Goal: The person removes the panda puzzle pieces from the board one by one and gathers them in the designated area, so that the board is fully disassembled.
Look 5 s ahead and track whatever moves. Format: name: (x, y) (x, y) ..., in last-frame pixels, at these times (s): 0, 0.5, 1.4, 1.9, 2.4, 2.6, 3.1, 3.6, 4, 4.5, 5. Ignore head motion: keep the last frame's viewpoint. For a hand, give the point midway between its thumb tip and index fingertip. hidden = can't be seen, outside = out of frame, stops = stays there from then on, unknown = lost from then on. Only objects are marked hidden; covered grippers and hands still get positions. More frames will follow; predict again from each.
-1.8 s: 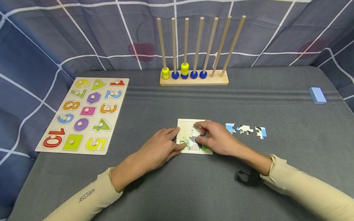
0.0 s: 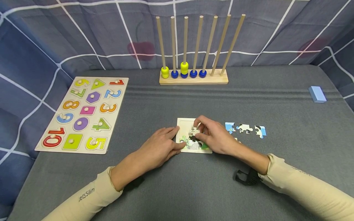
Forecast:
white and black panda face jigsaw piece: (194, 134) (194, 134) (212, 134) (234, 138) (246, 142) stops
right hand: (194, 132) (194, 133) (211, 133) (234, 138) (247, 140) (248, 141) (246, 141) (246, 142) (246, 141) (218, 144) (199, 137)

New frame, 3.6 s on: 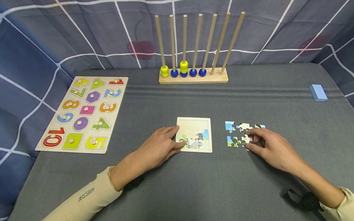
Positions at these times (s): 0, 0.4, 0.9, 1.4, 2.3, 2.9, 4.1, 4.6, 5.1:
right hand: (246, 141) (246, 140) (218, 144) (199, 136) (198, 136) (201, 135) (202, 134) stops

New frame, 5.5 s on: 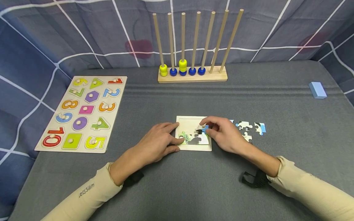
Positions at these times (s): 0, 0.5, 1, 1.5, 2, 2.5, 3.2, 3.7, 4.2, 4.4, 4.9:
blue and black jigsaw edge piece: (202, 130) (202, 132) (203, 133) (204, 134) (205, 134) (213, 135) (256, 138) (263, 139) stops
right hand: (203, 130) (202, 132) (202, 134) (205, 137) (203, 134) (212, 136) (254, 138) (263, 141) (263, 141) (262, 140) (251, 136)

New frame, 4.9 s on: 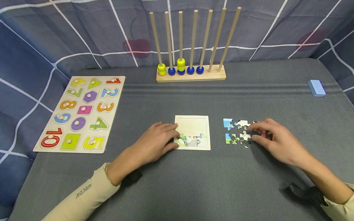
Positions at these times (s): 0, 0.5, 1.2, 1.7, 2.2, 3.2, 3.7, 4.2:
green and white jigsaw corner piece: (182, 141) (182, 141) (182, 141) (182, 141) (182, 140) (182, 141) (182, 140) (193, 142)
right hand: (250, 135) (206, 139) (183, 141) (182, 141) (181, 141) (183, 138) (184, 138) (195, 138)

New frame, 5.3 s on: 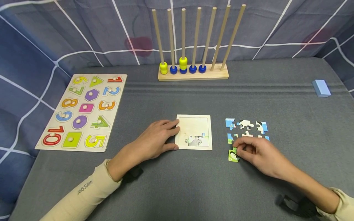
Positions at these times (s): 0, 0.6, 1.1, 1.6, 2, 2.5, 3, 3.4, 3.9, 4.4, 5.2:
black and green jigsaw edge piece: (194, 142) (194, 142) (194, 142) (194, 142) (193, 141) (193, 141) (193, 141) (193, 142) (193, 143) (197, 140) (239, 153)
right hand: (235, 153) (234, 152) (223, 148) (202, 142) (195, 141) (195, 142) (196, 141) (196, 141) (196, 142) (201, 141) (242, 153)

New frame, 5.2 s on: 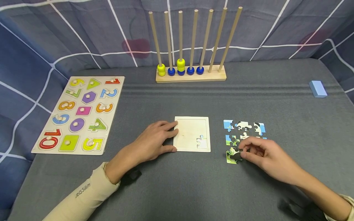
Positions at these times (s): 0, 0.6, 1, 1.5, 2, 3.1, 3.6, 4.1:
black and green jigsaw edge piece: (237, 155) (246, 160) (247, 160) (247, 160) (247, 160) hidden hidden hidden
right hand: (240, 155) (251, 160) (252, 159) (249, 162) (249, 163) (201, 141) stops

